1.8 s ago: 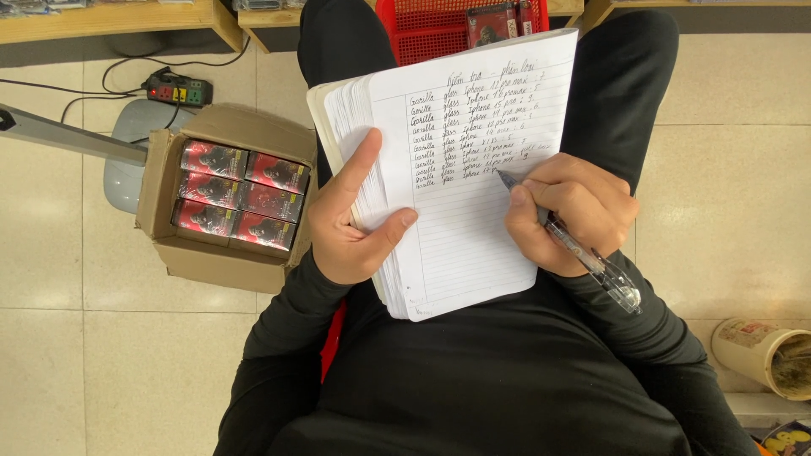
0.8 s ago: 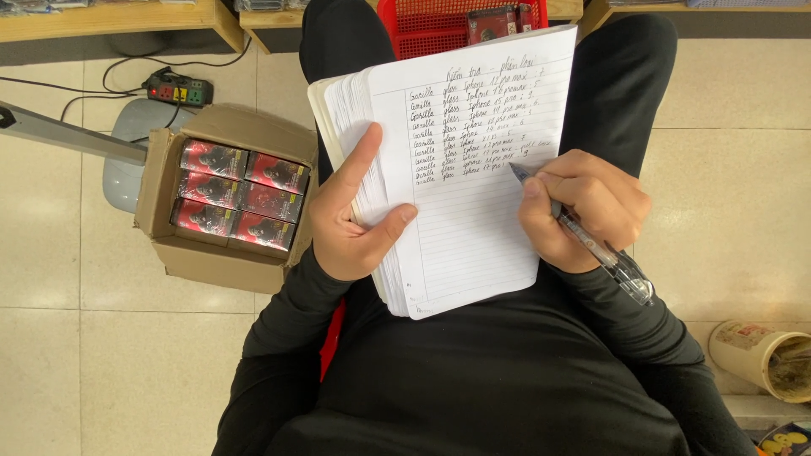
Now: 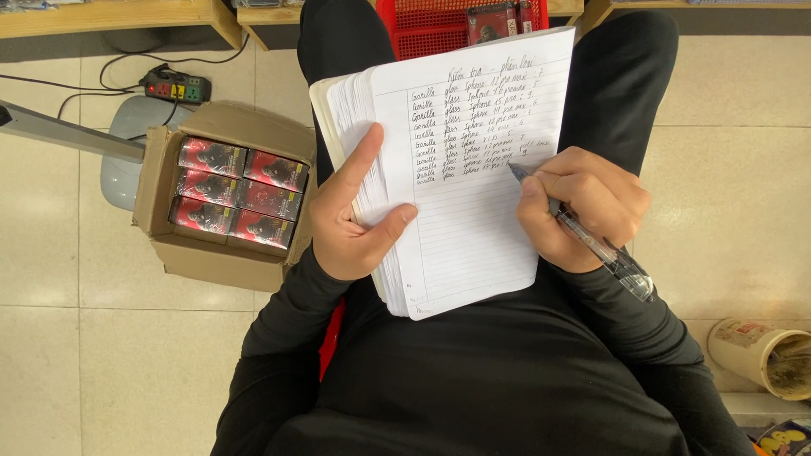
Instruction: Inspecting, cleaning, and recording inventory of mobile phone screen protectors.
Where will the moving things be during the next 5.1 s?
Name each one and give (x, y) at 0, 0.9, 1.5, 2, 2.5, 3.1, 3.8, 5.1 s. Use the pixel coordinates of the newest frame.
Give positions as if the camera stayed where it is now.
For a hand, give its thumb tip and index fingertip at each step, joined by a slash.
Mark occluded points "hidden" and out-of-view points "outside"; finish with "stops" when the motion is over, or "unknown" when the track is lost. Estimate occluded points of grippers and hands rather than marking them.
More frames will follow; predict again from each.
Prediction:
clear and black pen: (584, 233) (585, 231) (598, 234) (596, 233) (602, 233) (597, 228) (600, 232) (635, 227)
right hand: (531, 171)/(546, 197) (537, 167)/(551, 196) (550, 169)/(565, 196) (545, 169)/(563, 197) (553, 170)/(571, 200) (549, 164)/(563, 194) (552, 168)/(569, 198) (587, 166)/(593, 183)

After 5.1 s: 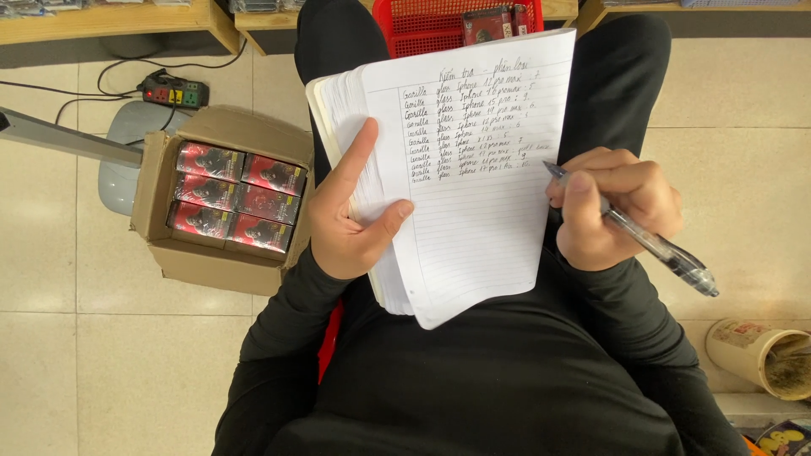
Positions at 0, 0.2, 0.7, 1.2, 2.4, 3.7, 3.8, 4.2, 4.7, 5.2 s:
lined notebook: (447, 175) (446, 170) (427, 119) (409, 15) outside outside stops
clear and black pen: (631, 228) (640, 204) (483, 163) (514, 73) outside outside outside outside outside outside
screen protector pack with dark gorilla print: (487, 29) (487, 29) (487, 29) (487, 29) (487, 29) (487, 29) (487, 29) (487, 29) outside outside
left hand: (408, 200)/(371, 130) (408, 191)/(372, 121) (412, 131)/(379, 67) (396, 0)/outside (528, 4)/outside (532, 27)/(540, 23) (531, 25)/(539, 18) (521, 33)/(526, 25) (488, 87)/(481, 89) (488, 43)/(466, 21)
right hand: (583, 167)/(589, 184) (637, 175)/(657, 113) (462, 133)/(460, 150) (481, 51)/(467, 50) outside outside outside outside (465, 52)/(491, 5) (489, 25)/outside

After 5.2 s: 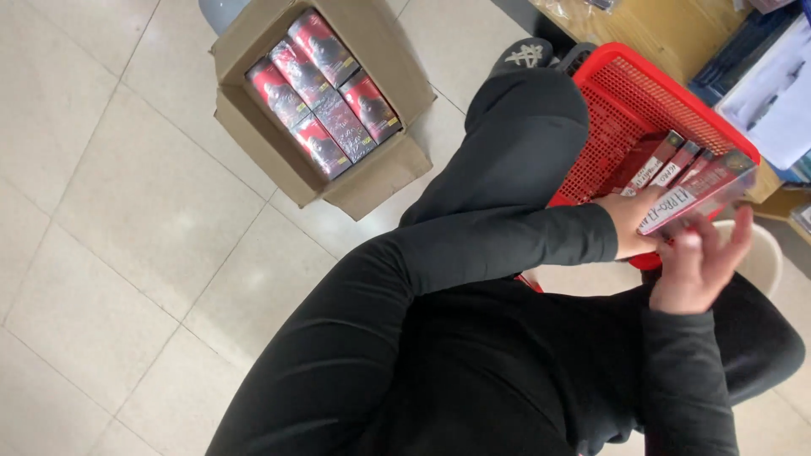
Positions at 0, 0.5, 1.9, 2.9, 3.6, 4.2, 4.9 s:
screen protector pack with dark gorilla print: (697, 195) (362, 81) (245, 79) hidden hidden hidden hidden
red screen protector box with roaring ape print: (650, 166) (650, 166) (650, 166) (641, 157) (719, 100) outside (775, 62)
left hand: (669, 248)/(672, 197) (365, 105)/(352, 90) (286, 106)/(266, 86) (395, 145)/(396, 129) (585, 47)/(614, 11) outside outside
right hand: (688, 235)/(743, 213) (774, 300)/(769, 279) (598, 201)/(591, 200) (604, 180)/(644, 159) (730, 158)/(759, 134) outside outside

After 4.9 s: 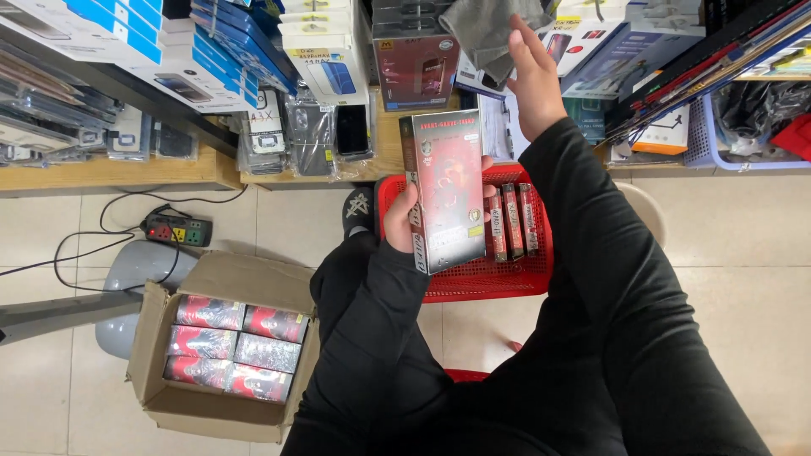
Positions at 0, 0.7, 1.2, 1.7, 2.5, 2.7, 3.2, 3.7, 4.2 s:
red screen protector box with roaring ape print: (446, 190) (452, 192) (440, 194) (439, 180) (481, 225) (434, 187) (465, 213) (471, 248) (430, 203)
gray cleaning cloth: (492, 32) (548, 176) (552, 192) (465, 240) (519, 224) (473, 252) (544, 224) (508, 227) (469, 278)
left hand: (413, 181)/(463, 150) (441, 187)/(448, 160) (419, 185)/(441, 168) (397, 165)/(456, 162) (459, 199)/(475, 176) (401, 183)/(451, 165) (456, 206)/(462, 161) (451, 220)/(470, 186) (395, 187)/(452, 182)
right hand: (516, 36)/(515, 18) (562, 184)/(590, 152) (573, 179)/(558, 165) (443, 309)/(437, 246) (477, 278)/(482, 209) (445, 319)/(427, 258) (576, 258)/(541, 223) (473, 276)/(470, 207) (437, 339)/(421, 275)

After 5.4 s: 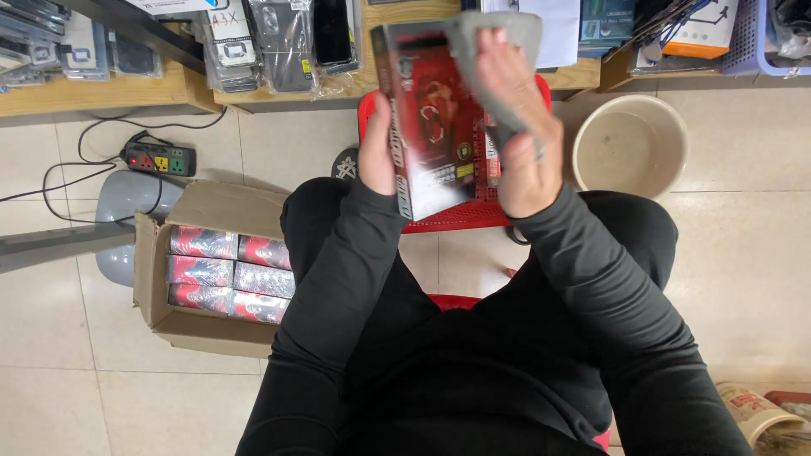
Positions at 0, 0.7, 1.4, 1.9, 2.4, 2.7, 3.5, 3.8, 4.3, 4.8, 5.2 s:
red screen protector box with roaring ape print: (427, 120) (382, 86) (467, 167) (490, 184) (493, 188) (507, 176) (493, 179) (490, 186) (488, 183) (483, 183) (466, 151)
gray cleaning cloth: (497, 70) (413, 166) (501, 90) (536, 128) (546, 134) (559, 104) (555, 126) (547, 135) (556, 119) (546, 118) (557, 105)
left hand: (382, 98)/(435, 78) (327, 82)/(377, 57) (458, 139)/(469, 91) (489, 191)/(505, 123) (490, 196)/(512, 132) (487, 196)/(510, 121) (489, 187)/(503, 121) (492, 187)/(507, 123) (487, 178)/(510, 121) (482, 170)/(497, 122) (436, 136)/(457, 81)
right hand: (521, 132)/(481, 53) (401, 248)/(376, 182) (497, 153)/(489, 62) (601, 200)/(512, 124) (586, 211)/(504, 141) (613, 119)/(532, 79) (580, 174)/(516, 104) (577, 176)/(507, 119) (566, 155)/(517, 96) (568, 127)/(509, 91) (606, 111)/(540, 56)

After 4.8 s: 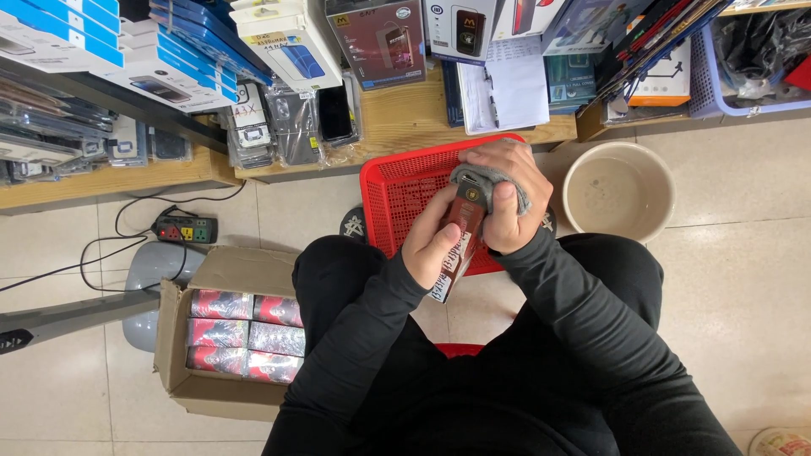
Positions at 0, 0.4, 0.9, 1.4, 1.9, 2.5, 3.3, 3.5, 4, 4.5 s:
red screen protector box with roaring ape print: (460, 234) (441, 208) (406, 171) (332, 157) (359, 174) (386, 185) (384, 194) (384, 192) (398, 165) (469, 237)
gray cleaning cloth: (494, 180) (503, 169) (417, 215) (430, 246) (442, 240) (459, 214) (459, 218) (464, 214) (422, 237) (492, 180)
left hand: (456, 223)/(468, 182) (413, 198)/(430, 152) (368, 162)/(407, 141) (282, 160)/(306, 131) (352, 219)/(329, 162) (374, 229)/(339, 174) (371, 236)/(336, 188) (365, 227)/(350, 180) (350, 169)/(389, 148) (456, 215)/(488, 184)
right hand: (509, 187)/(465, 160) (540, 172)/(486, 132) (398, 277)/(380, 215) (485, 213)/(435, 196) (481, 215)/(449, 181) (490, 182)/(455, 154) (488, 196)/(457, 168) (494, 188)/(464, 162) (412, 300)/(383, 245) (502, 181)/(490, 129)

